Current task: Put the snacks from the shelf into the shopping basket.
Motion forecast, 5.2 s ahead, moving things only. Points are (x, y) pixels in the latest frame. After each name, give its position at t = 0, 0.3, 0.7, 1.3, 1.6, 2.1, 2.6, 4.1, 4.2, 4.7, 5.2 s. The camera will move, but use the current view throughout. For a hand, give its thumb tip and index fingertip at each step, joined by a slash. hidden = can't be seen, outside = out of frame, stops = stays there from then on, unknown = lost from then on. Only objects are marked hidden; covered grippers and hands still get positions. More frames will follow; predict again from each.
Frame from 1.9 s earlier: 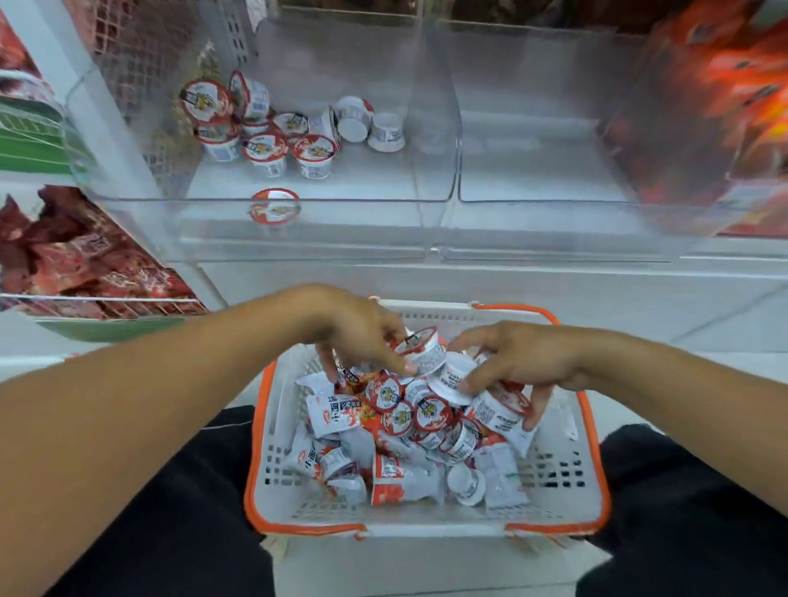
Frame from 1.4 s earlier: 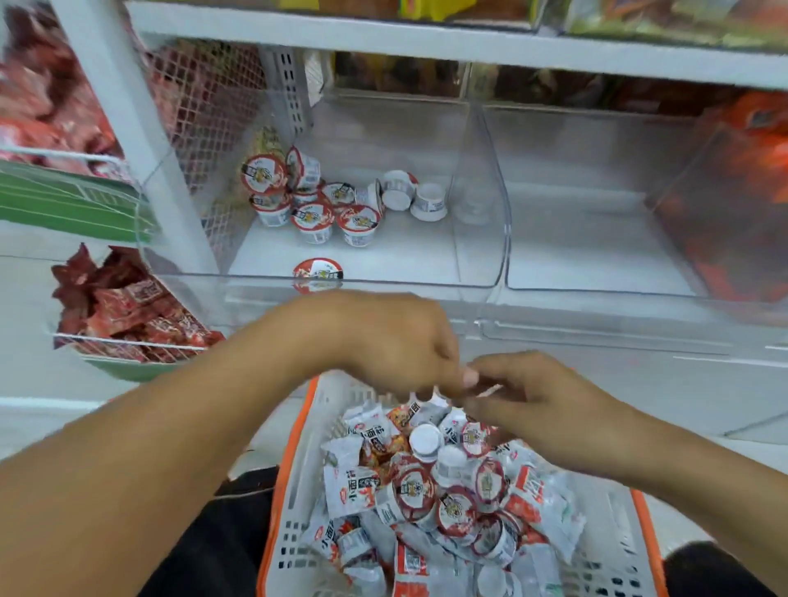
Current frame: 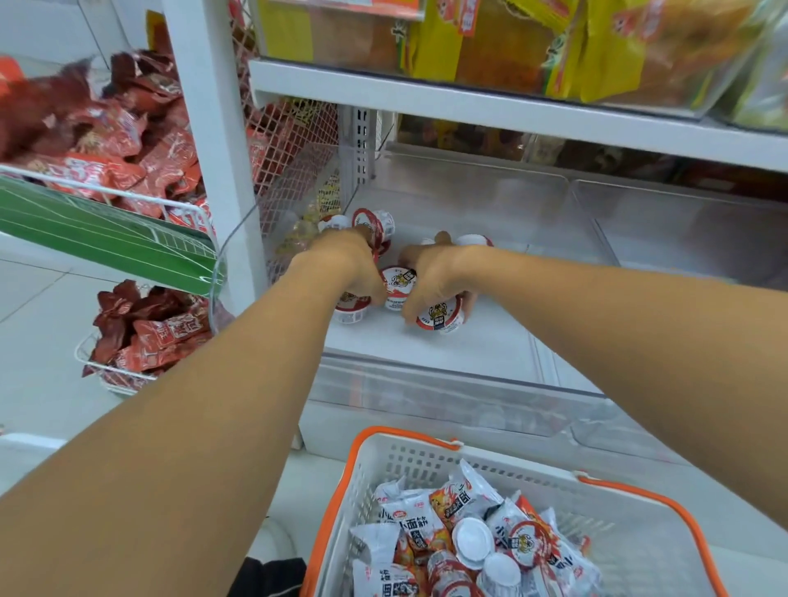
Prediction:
handful of red-lidded snack cups: (357, 277) (354, 291) (370, 290) outside outside outside hidden hidden hidden hidden hidden
handful of red-lidded snack cups: (438, 310) (430, 320) (453, 307) outside outside outside hidden hidden hidden hidden hidden
small red-lidded snack cup: hidden hidden hidden (373, 245) (373, 245) (373, 245) (373, 245) (355, 268) (357, 273) (364, 249) (475, 565)
handful of red-lidded snack cups: (468, 244) (468, 244) (468, 244) (468, 244) (468, 244) (468, 244) (428, 265) (477, 309) (474, 311) (452, 286) (593, 547)
left hand: (380, 303)/(356, 250) (373, 298)/(368, 256) (389, 265)/(390, 241) outside outside/(542, 566) (389, 334)/(350, 235) (396, 303)/(388, 217) (337, 307)/(365, 268) (354, 315)/(366, 272) (362, 286)/(374, 235) outside/(494, 561)
right hand: (409, 321)/(406, 273) (398, 321)/(384, 270) (431, 281)/(437, 281) outside (584, 592)/(590, 578) (461, 318)/(491, 233) (420, 301)/(427, 254) (454, 325)/(473, 304) (444, 327)/(463, 304) (429, 287)/(443, 269) (567, 552)/(555, 516)

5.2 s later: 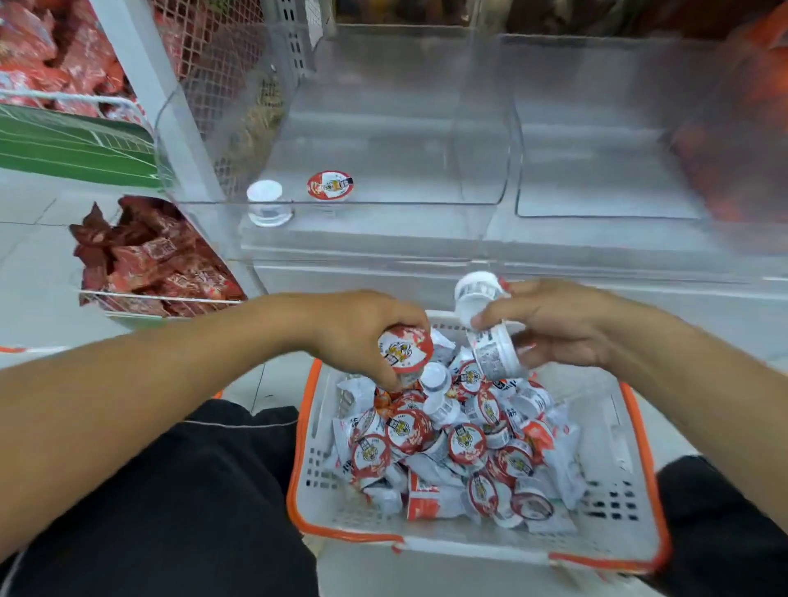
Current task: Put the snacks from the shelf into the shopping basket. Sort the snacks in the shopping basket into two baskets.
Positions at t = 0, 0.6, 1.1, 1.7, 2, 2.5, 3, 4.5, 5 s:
white shopping basket with orange handles: (474, 446) (474, 446) (474, 446) (474, 446) (474, 446) (493, 469) (586, 449) (657, 437) (657, 437)
white shopping basket with orange handles: (18, 357) (18, 357) (18, 357) (18, 357) (18, 357) (18, 357) (18, 357) (344, 453) (333, 439)
handful of red-lidded snack cups: (489, 326) (458, 414) hidden hidden hidden hidden hidden hidden hidden
small red-lidded snack cup: (267, 203) (267, 203) (284, 184) (418, 375) hidden hidden hidden hidden hidden
small red-lidded snack cup: (330, 188) (330, 188) (322, 168) (509, 391) hidden hidden hidden hidden hidden
left hand: (400, 393)/(421, 351) (274, 128)/(258, 126) (291, 196)/(293, 174) (428, 392)/(427, 364) (411, 410)/(398, 366) (320, 450)/(315, 452) (420, 451)/(420, 443) (496, 445)/(488, 398) (473, 521)/(482, 458)
right hand: (472, 335)/(467, 317) (331, 99)/(337, 125) (327, 187)/(311, 174) (494, 414)/(502, 395) (500, 425)/(513, 412) (360, 550)/(370, 525) (478, 560)/(480, 537) (521, 388)/(523, 392) (505, 502)/(497, 459)

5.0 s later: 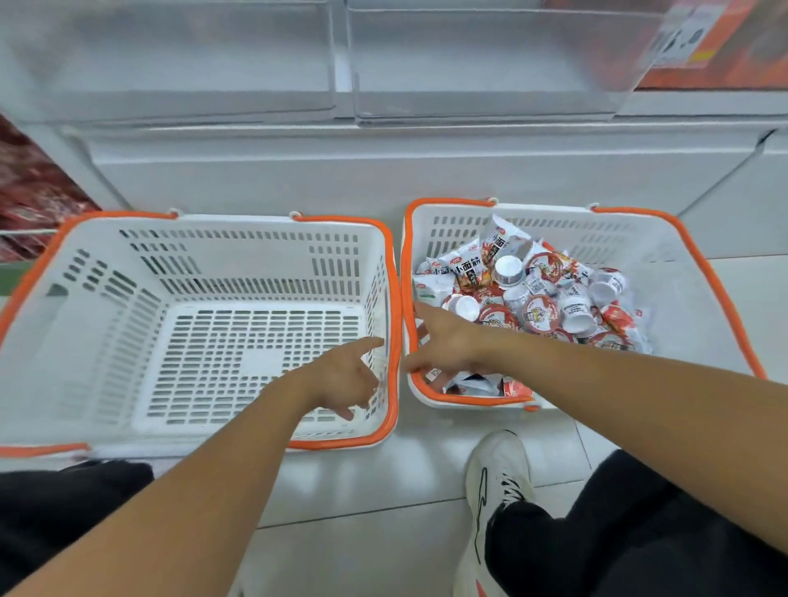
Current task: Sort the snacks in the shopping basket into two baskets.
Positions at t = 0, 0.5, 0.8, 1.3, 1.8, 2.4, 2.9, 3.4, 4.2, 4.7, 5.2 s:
white shopping basket with orange handles: (209, 335) (225, 327) (246, 325) stops
handful of red-lidded snack cups: hidden (474, 323) (474, 323) (495, 311) (498, 316) (280, 314) (226, 369) (237, 367) stops
handful of red-lidded snack cups: hidden (507, 351) (511, 350) (517, 348) (519, 342) (367, 230) (295, 378) (276, 327) stops
handful of red-lidded snack cups: hidden hidden hidden hidden hidden hidden hidden hidden (536, 340) (540, 339) (503, 276)
handful of red-lidded snack cups: hidden hidden hidden hidden hidden hidden hidden (555, 335) (566, 334) (569, 342) (543, 299)
left hand: (376, 396)/(386, 340) (405, 350)/(407, 312) (479, 323)/(485, 265) (470, 379)/(498, 319) (495, 355)/(502, 311) (300, 325)/(285, 306) (222, 332)/(211, 322) (529, 288)/(523, 254) (579, 374)/(533, 325) (560, 376)/(541, 325) (521, 298)/(511, 288)
right hand: (405, 369)/(398, 335) (488, 330)/(487, 285) (510, 377)/(490, 316) (534, 389)/(508, 352) (515, 379)/(513, 346) (355, 273)/(353, 233) (266, 351)/(294, 333) (572, 340)/(554, 275) (556, 372)/(563, 310) (557, 365)/(553, 316) (529, 314)/(517, 286)

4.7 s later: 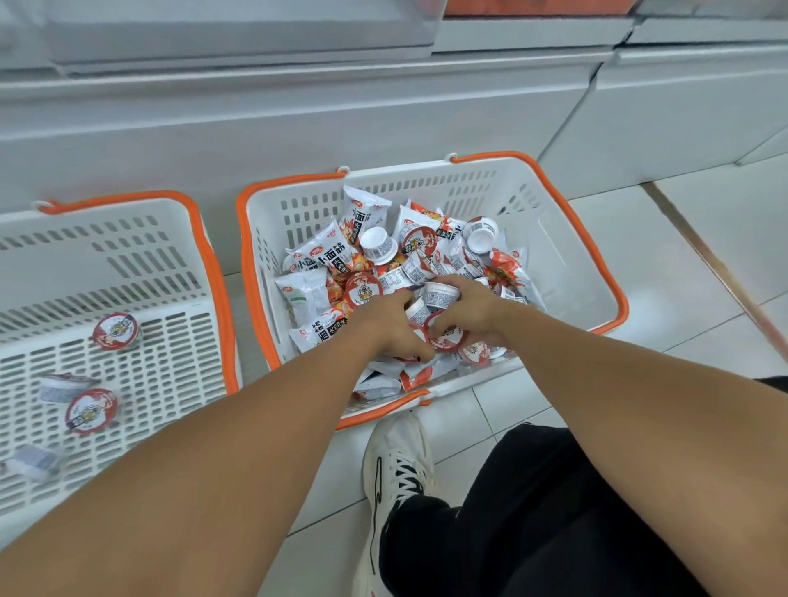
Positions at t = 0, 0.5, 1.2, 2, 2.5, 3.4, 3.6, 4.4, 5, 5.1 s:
handful of red-lidded snack cups: (416, 315) (351, 258) (30, 419) outside outside outside outside hidden hidden hidden
handful of red-lidded snack cups: (443, 314) (396, 278) (118, 423) (106, 382) (106, 382) (106, 382) (106, 382) hidden hidden hidden
handful of red-lidded snack cups: hidden hidden hidden (355, 331) (368, 329) (356, 295) (368, 300) (20, 380) (72, 406) (72, 406)
handful of red-lidded snack cups: hidden hidden hidden (387, 283) (397, 296) (396, 301) (406, 278) (114, 347) (130, 399) (130, 399)
left hand: (434, 355)/(416, 300) (369, 283)/(358, 272) (4, 444)/outside (354, 309)/(341, 219) (386, 364)/(362, 295) (373, 344)/(365, 295) (364, 339)/(369, 294) (47, 340)/(53, 340) outside/(4, 293) (80, 234)/(81, 233)
right hand: (432, 342)/(425, 288) (380, 300)/(365, 268) (74, 447)/(120, 400) (390, 321)/(392, 235) (400, 311)/(392, 251) (384, 330)/(381, 293) (390, 294)/(400, 265) (79, 363)/(68, 324) (65, 311)/(64, 301) (101, 218)/(107, 210)

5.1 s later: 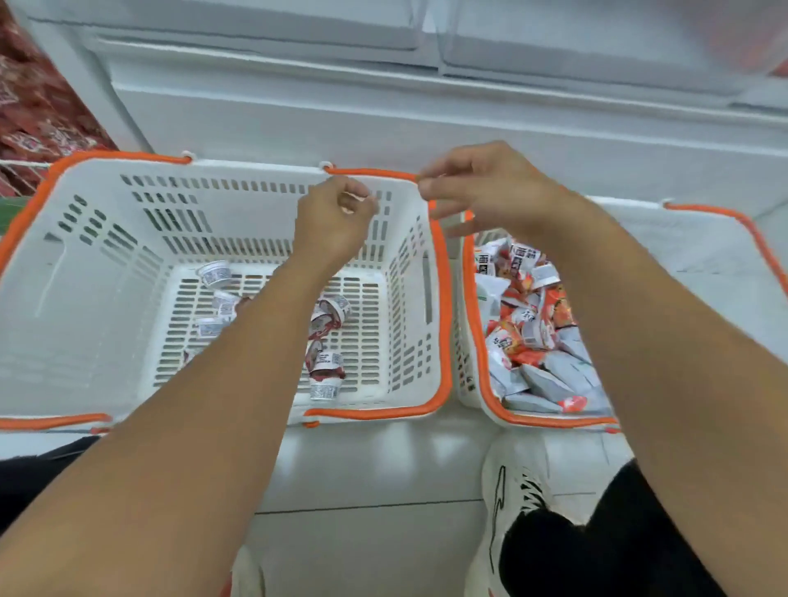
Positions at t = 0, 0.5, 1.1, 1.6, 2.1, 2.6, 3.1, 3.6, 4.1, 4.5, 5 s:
small red-lidded snack cup: hidden (629, 355) (620, 355) (590, 356) (554, 231) (259, 323) (269, 328) hidden hidden hidden hidden
handful of red-lidded snack cups: hidden (663, 341) (652, 359) (614, 340) (595, 249) (343, 314) (345, 293) stops
small red-lidded snack cup: hidden hidden hidden hidden hidden hidden hidden hidden (599, 348) (574, 338) (588, 333)
left hand: (371, 196)/(368, 195) (576, 371)/(564, 304) (648, 369)/(595, 330) (613, 360)/(581, 340) (573, 243)/(545, 231) (275, 310)/(260, 326) (259, 216)/(245, 210) (599, 378)/(581, 321) (574, 380)/(551, 363) (578, 356)/(580, 274) (529, 317)/(536, 286)
right hand: (422, 189)/(419, 184) (643, 390)/(704, 345) (633, 327)/(640, 336) (627, 319)/(611, 326) (610, 224)/(597, 229) (320, 276)/(318, 296) (323, 256)/(314, 257) (615, 363)/(650, 333) (587, 383)/(628, 339) (575, 329)/(571, 308) (579, 327)/(589, 308)

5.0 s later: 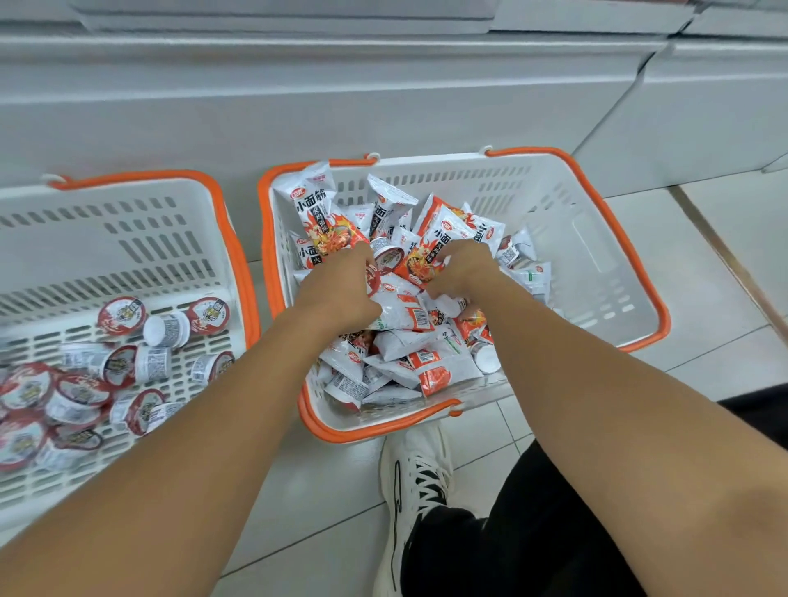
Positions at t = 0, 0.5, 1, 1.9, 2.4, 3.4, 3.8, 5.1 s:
small red-lidded snack cup: (369, 278) (297, 202) (27, 422) (126, 395) (126, 395) (126, 395) hidden hidden
small red-lidded snack cup: (448, 299) (418, 229) (185, 384) (178, 367) (178, 367) (178, 367) (178, 367) hidden
small red-lidded snack cup: (388, 255) (388, 255) (388, 255) (397, 276) (402, 288) (385, 300) (116, 215) hidden
handful of red-lidded snack cups: (488, 358) (488, 358) (488, 358) (488, 358) (480, 356) (436, 315) (228, 234) hidden
left hand: (370, 304)/(371, 268) (338, 235)/(317, 200) (59, 425)/(45, 420) (422, 294)/(418, 238) (399, 282)/(395, 275) (401, 317)/(399, 301) (179, 247)/(167, 201) (342, 298)/(337, 259)
right hand: (431, 298)/(440, 274) (404, 217)/(406, 199) (148, 405)/(154, 366) (483, 342)/(494, 336) (454, 343)/(476, 339) (419, 313)/(430, 301) (207, 241)/(201, 215) (439, 307)/(443, 283)

